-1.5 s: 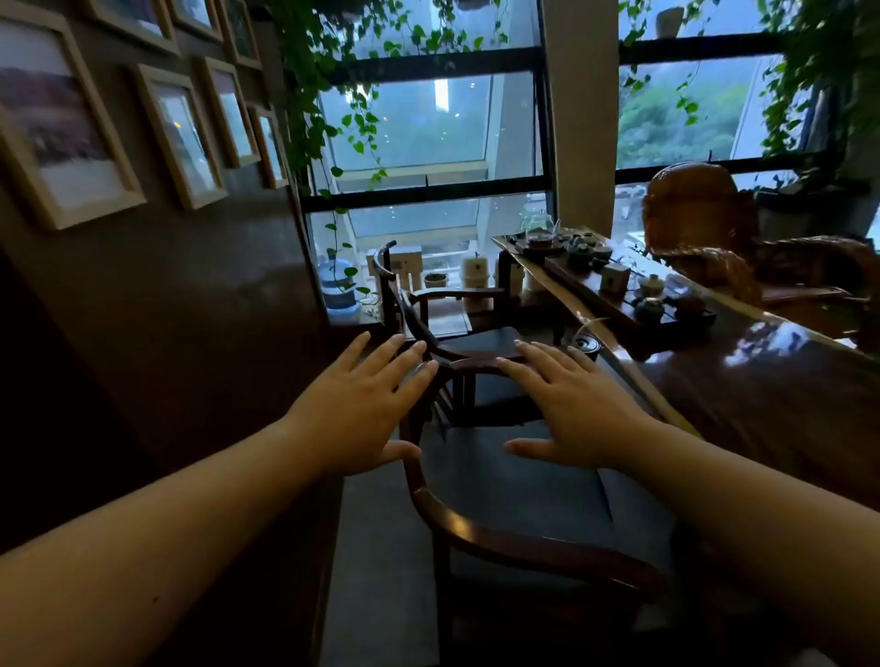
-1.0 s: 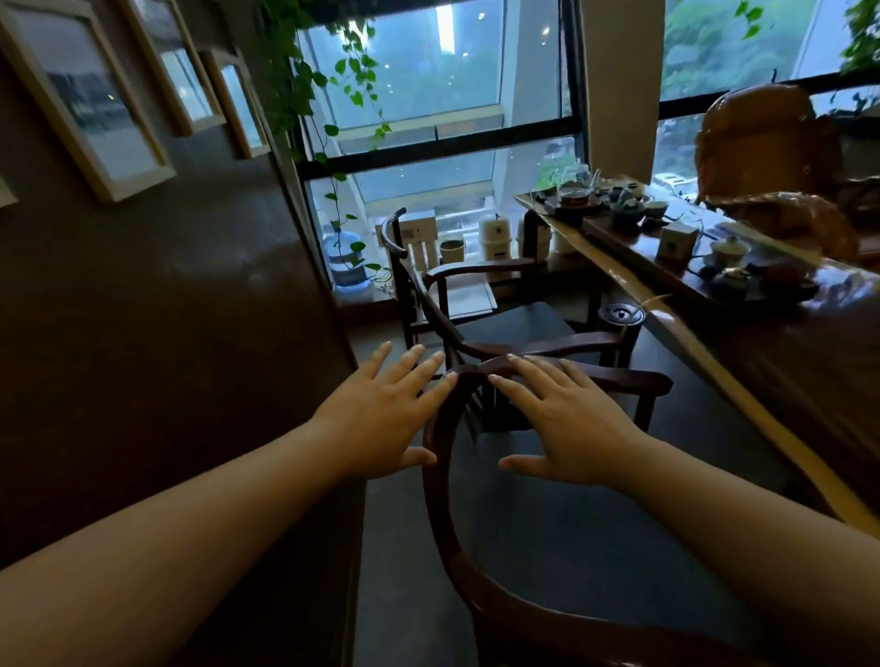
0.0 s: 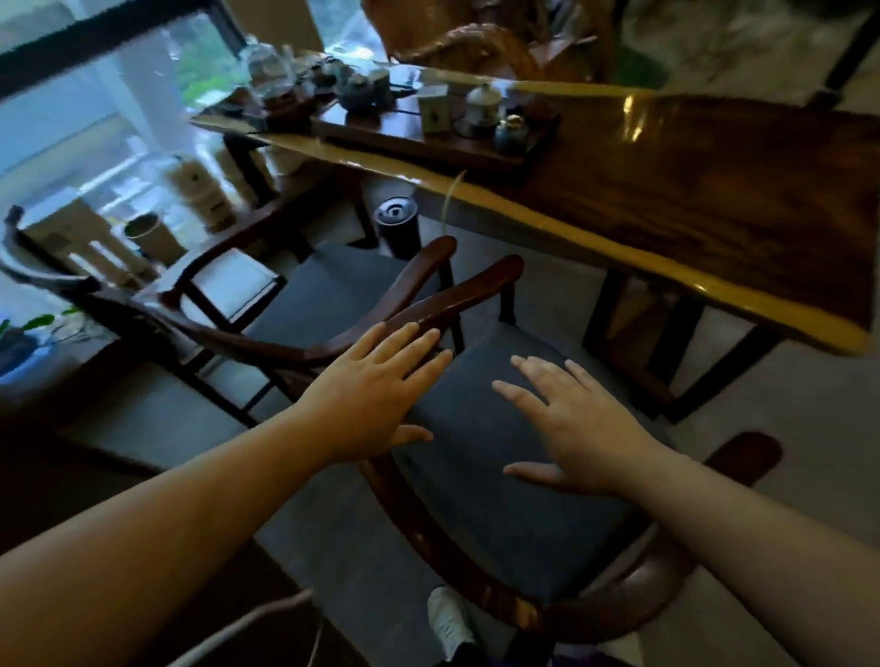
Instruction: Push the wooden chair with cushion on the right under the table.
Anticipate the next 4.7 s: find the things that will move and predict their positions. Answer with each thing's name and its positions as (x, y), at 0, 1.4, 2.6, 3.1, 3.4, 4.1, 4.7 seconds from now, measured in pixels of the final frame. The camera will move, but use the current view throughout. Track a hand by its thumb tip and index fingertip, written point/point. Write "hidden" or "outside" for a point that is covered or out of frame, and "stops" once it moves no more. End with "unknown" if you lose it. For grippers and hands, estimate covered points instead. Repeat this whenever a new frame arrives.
wooden armchair with blue cushion: (512, 461) (511, 451) (553, 446) (555, 441) (550, 430) (549, 422) (579, 415)
left hand: (433, 431)/(450, 345) (378, 470)/(384, 464) (440, 491)/(457, 476) (438, 466)/(447, 461) (435, 439)/(441, 435) (424, 424)/(437, 417) (494, 440)/(500, 433)
right hand: (503, 466)/(498, 373) (463, 588)/(465, 572) (585, 597)/(576, 579) (576, 586)/(581, 564) (544, 548)/(548, 540) (575, 558)/(573, 540) (685, 548)/(674, 539)

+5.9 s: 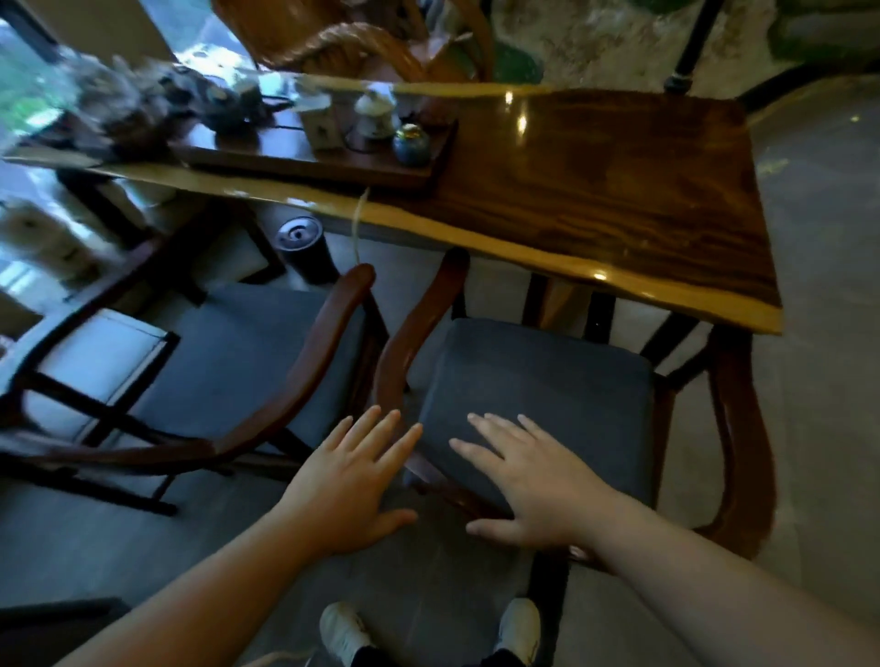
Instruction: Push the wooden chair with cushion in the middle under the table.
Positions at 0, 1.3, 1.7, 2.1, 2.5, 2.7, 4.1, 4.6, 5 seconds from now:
wooden armchair with blue cushion: (254, 364) (254, 364) (244, 368) (244, 369) (243, 372) (252, 373) (282, 340) (294, 340) (294, 340)
left hand: (420, 510)/(419, 419) (10, 467)/(34, 393) outside/(43, 405) outside/(4, 437) outside outside (55, 381)/(68, 368) (20, 379)/(48, 327) outside
right hand: (463, 520)/(449, 430) (121, 474)/(131, 411) (72, 470)/(96, 438) (106, 469)/(114, 465) (84, 484)/(95, 479) (82, 483)/(96, 478) (149, 418)/(161, 406) (84, 404)/(111, 343) outside

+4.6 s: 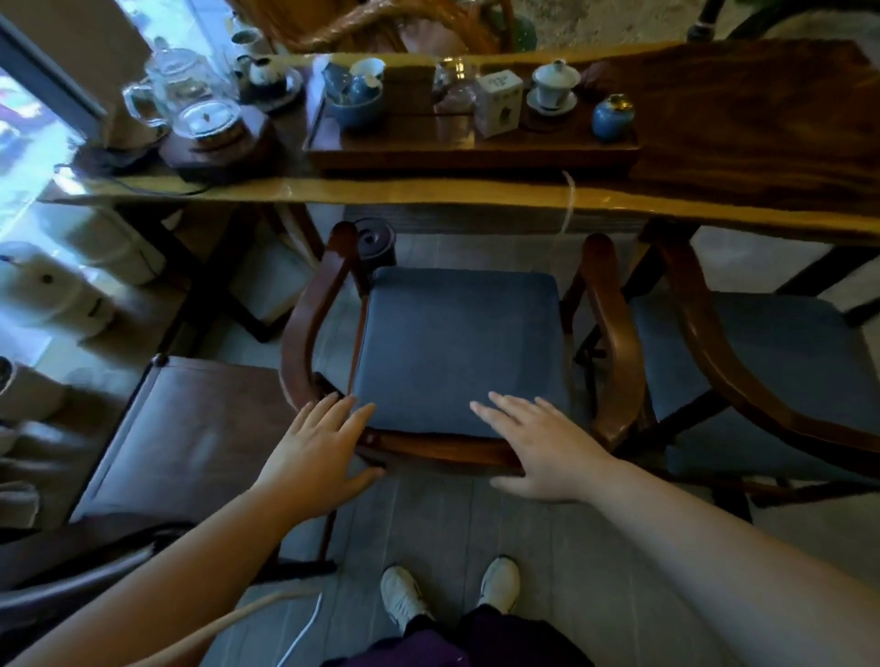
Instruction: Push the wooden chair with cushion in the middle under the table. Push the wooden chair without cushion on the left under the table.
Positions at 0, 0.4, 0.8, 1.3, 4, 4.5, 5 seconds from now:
wooden chair without cushion: (193, 451) (193, 451) (193, 451) (167, 461) hidden hidden (190, 392)
left hand: (386, 468)/(373, 397) (262, 522)/(239, 440) (9, 593)/(31, 499) outside unknown
right hand: (485, 478)/(472, 398) (343, 510)/(301, 431) (146, 593)/(112, 508) (44, 655)/(28, 585) unknown

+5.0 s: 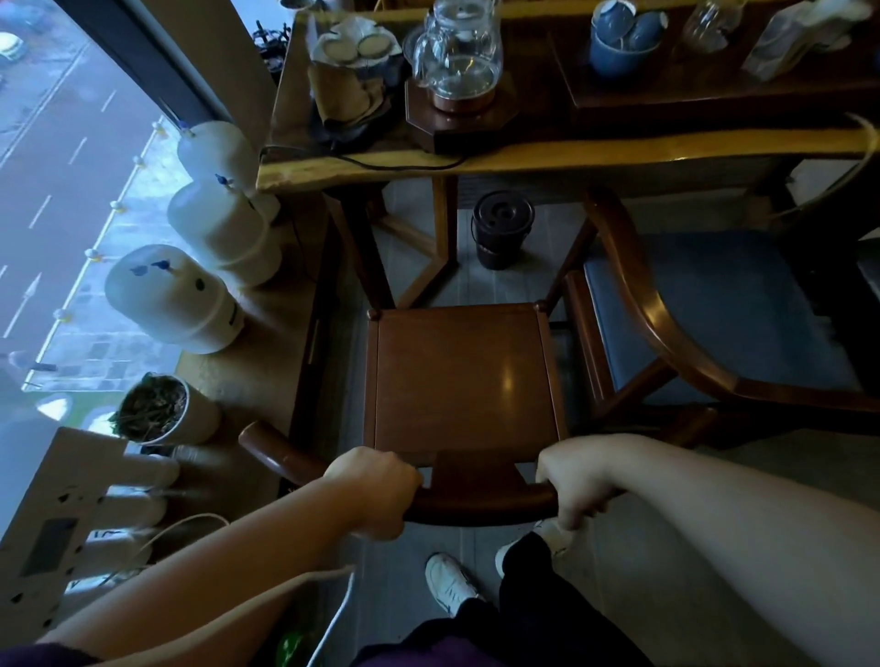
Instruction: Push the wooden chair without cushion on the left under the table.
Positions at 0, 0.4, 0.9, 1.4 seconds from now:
wooden chair without cushion: (462, 388) (464, 344) (465, 322) (468, 322)
left hand: (394, 511)/(398, 508) (401, 446)/(405, 439) (401, 419)/(404, 415) (402, 422)/(403, 417)
right hand: (571, 529)/(566, 518) (554, 451)/(549, 443) (549, 424)/(532, 412) (552, 427)/(540, 413)

